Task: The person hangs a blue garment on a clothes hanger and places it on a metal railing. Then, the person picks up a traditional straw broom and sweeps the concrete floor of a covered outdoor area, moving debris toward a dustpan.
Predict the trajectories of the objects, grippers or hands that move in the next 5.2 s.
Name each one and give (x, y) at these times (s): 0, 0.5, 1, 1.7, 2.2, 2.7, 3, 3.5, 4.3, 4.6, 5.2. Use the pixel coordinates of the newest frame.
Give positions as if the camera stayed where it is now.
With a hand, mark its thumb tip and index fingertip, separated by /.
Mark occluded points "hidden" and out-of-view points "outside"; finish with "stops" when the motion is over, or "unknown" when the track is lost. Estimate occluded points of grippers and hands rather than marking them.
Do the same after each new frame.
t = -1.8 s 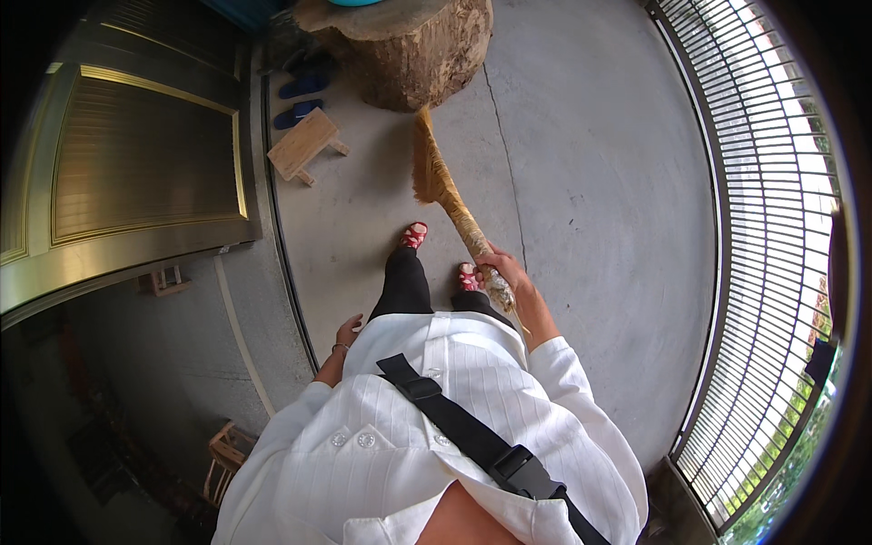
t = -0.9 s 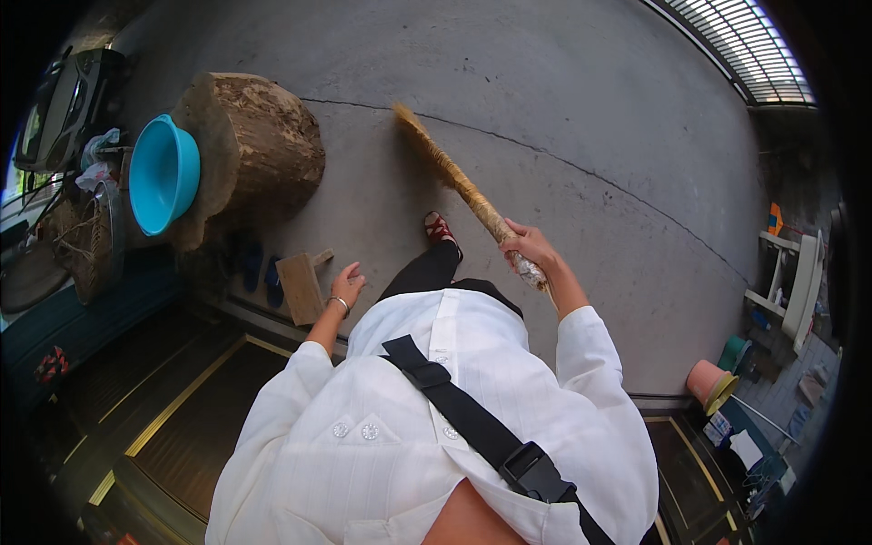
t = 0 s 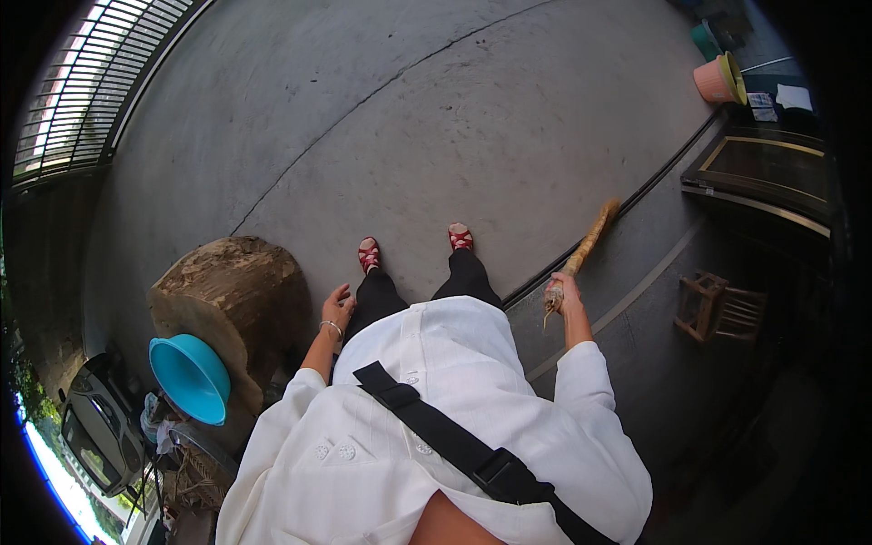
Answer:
straw broom: (583, 249) (379, 198) (393, 191) (363, 184) (340, 196) (314, 245) (261, 239) (529, 210) (610, 195) (613, 169) (530, 95)
left hand: (351, 299)/(347, 285) (292, 328)/(289, 316) (298, 324)/(296, 311) (291, 322)/(289, 310) (300, 349)/(295, 336) (305, 342)/(302, 330) (290, 334)/(287, 323) (302, 279)/(302, 266) (389, 222)/(388, 208) (399, 205)/(397, 191) (356, 237)/(353, 223)
right hand: (551, 272)/(552, 276) (367, 266)/(380, 251) (387, 273)/(419, 241) (371, 256)/(398, 224) (348, 251)/(369, 216) (308, 306)/(320, 292) (287, 281)/(291, 279) (479, 265)/(514, 252) (573, 222)/(593, 219) (593, 227)/(605, 212) (500, 141)/(522, 126)

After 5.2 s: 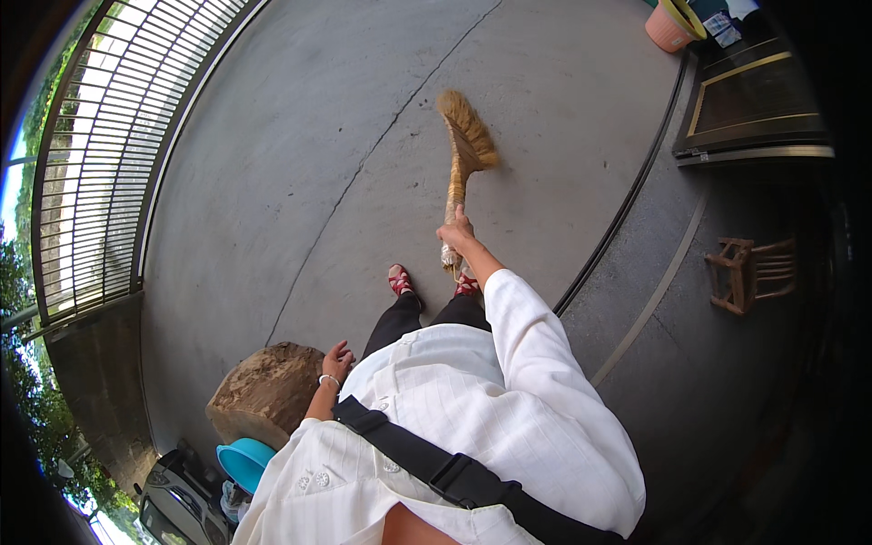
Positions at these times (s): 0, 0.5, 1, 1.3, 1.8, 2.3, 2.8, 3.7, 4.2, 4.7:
straw broom: (459, 170) (404, 179) (302, 250) (320, 197) (305, 188) (505, 91) (564, 88) (525, 41) outside (578, 19)
left hand: (349, 353)/(345, 340) (349, 344)/(345, 332) (339, 368)/(335, 358) (326, 350)/(323, 341) (342, 361)/(336, 352) (363, 255)/(360, 246) (367, 204)/(364, 195) (362, 151)/(360, 144) (382, 84)/(382, 83) (394, 87)/(391, 85)
right hand: (443, 233)/(464, 205) (419, 246)/(435, 212) (323, 286)/(339, 261) (338, 253)/(355, 222) (321, 219)/(336, 198) (506, 154)/(525, 139) (536, 117)/(559, 111) (489, 65)/(512, 69) (450, 19)/(456, 27) (543, 17)/(552, 25)

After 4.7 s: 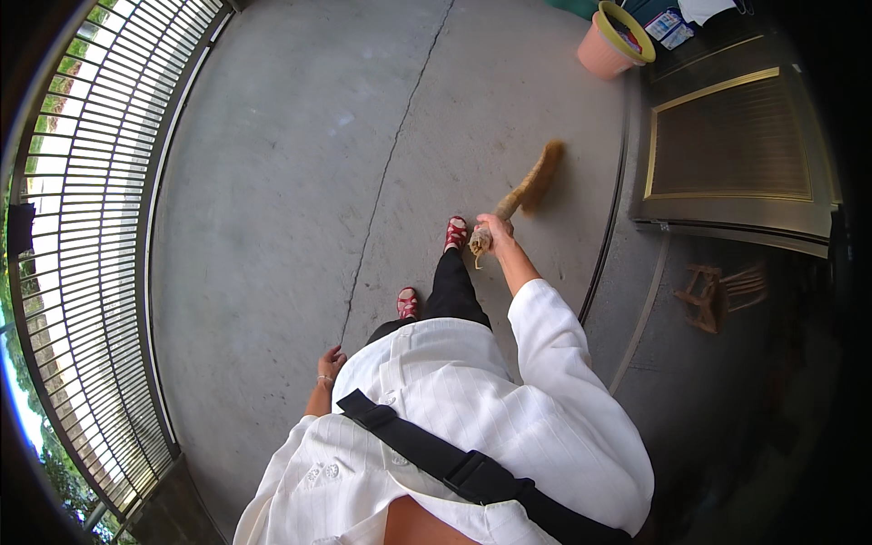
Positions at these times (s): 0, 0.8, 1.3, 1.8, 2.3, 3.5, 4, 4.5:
straw broom: (515, 198) (531, 123) (564, 107) (391, 47) (588, 54) outside outside outside
left hand: (346, 356)/(341, 345) (376, 251)/(374, 240) (362, 191)/(360, 183) (346, 127)/(346, 125) (376, 105)/(374, 104) (425, 101)/(414, 102) (403, 69)/(396, 69) (391, 42)/(383, 47)
right hand: (471, 220)/(484, 217) (538, 194)/(547, 173) (525, 127)/(542, 130) (425, 73)/(422, 75) (564, 67)/(571, 72) (460, 23)/(464, 21) outside outside

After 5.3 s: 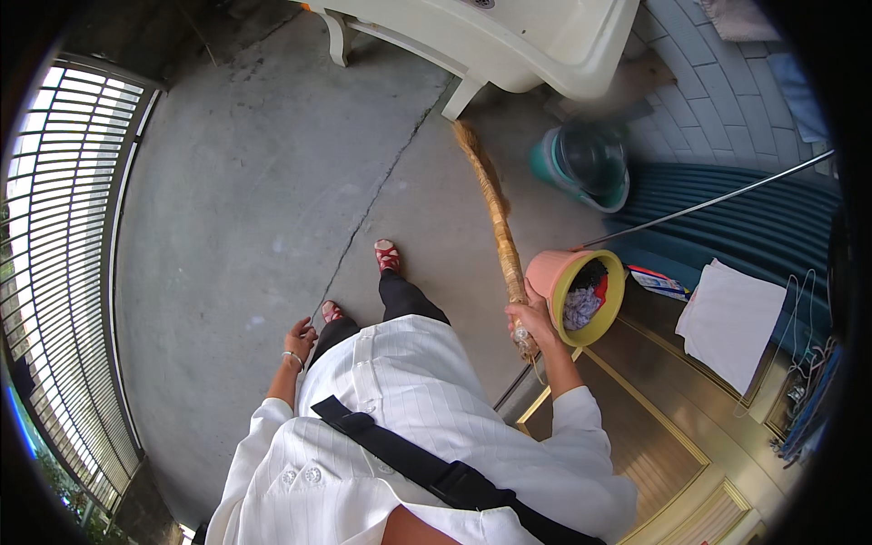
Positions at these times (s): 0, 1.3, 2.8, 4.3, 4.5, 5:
straw broom: (501, 232) (334, 182) (262, 290) (227, 112) (235, 86) (213, 95)
left hand: (313, 329)/(310, 318) (321, 370)/(315, 361) (308, 389)/(303, 381) (222, 266)/(221, 261) (212, 253)/(211, 248) (231, 282)/(229, 278)
right hand: (508, 307)/(523, 276) (366, 236)/(373, 201) (253, 322)/(256, 323) (266, 132)/(278, 110) (264, 116)/(278, 88) (231, 112)/(240, 103)

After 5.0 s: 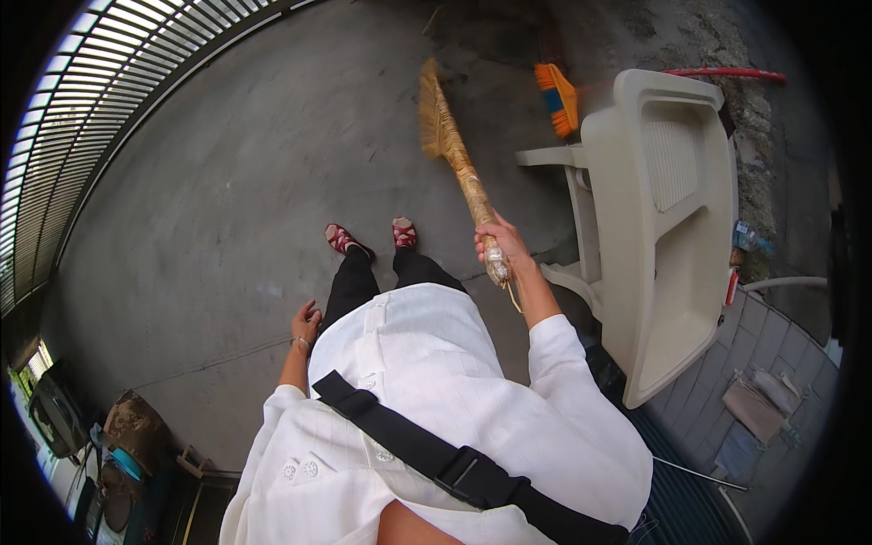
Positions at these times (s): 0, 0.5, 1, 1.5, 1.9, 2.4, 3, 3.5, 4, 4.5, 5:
straw broom: (463, 170) (471, 144) (263, 184) (456, 199) (256, 207) (338, 131) (223, 148) (289, 49) (174, 99) (209, 62) (88, 188)
left hand: (318, 311)/(312, 299) (302, 301)/(298, 288) (288, 298)/(285, 287) (305, 321)/(301, 311) (293, 315)/(289, 305) (288, 320)/(284, 310) (282, 325)/(277, 317) (271, 260)/(268, 256) (246, 235)/(242, 234) (244, 238)/(243, 233) (260, 265)/(259, 265)
right hand: (474, 232)/(477, 211) (446, 183)/(471, 168) (340, 252)/(329, 207) (423, 240)/(432, 233) (276, 253)/(292, 222) (341, 183)/(354, 164) (261, 185)/(271, 154) (278, 81)/(287, 77) (205, 98)/(214, 83) (195, 93)/(198, 94) (99, 181)/(102, 177)

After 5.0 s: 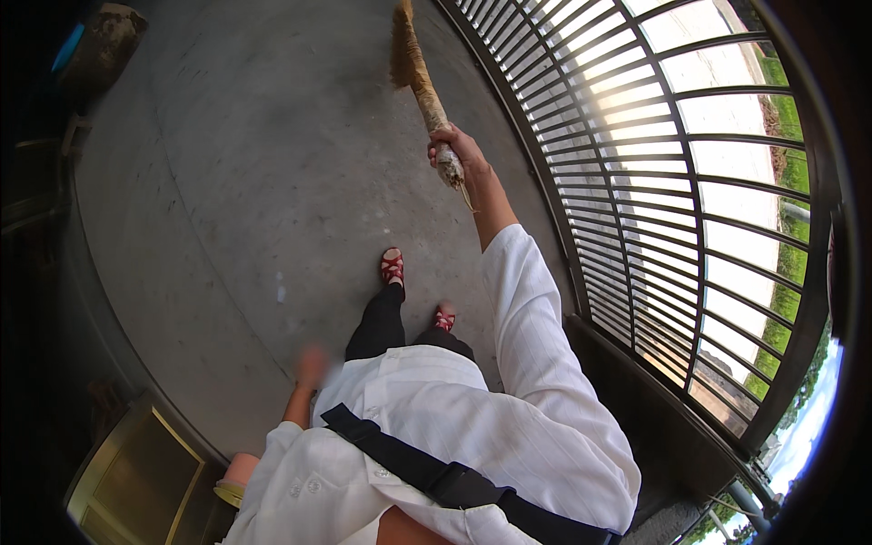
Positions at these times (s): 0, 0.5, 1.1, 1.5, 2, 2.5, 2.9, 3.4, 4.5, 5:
straw broom: (425, 93) (491, 142) (515, 154) (515, 160) (474, 227) (484, 326) (452, 101) (399, 254) (324, 283) (297, 203)
left hand: (325, 354)/(324, 349) (358, 329)/(357, 324) (443, 355)/(436, 348) (474, 359)/(469, 356) (502, 382)/(491, 379) (505, 379)/(495, 376) (513, 353)/(502, 351) (505, 341)/(492, 341) (446, 359)/(438, 355) (422, 331)/(414, 330)
right hand: (432, 137)/(437, 131) (478, 185)/(484, 177) (510, 185)/(508, 180) (549, 202)/(546, 201) (544, 254)/(548, 246) (522, 283)/(516, 270) (524, 97)/(526, 86) (482, 217)/(473, 199) (394, 245)/(365, 236) (349, 148)/(331, 143)

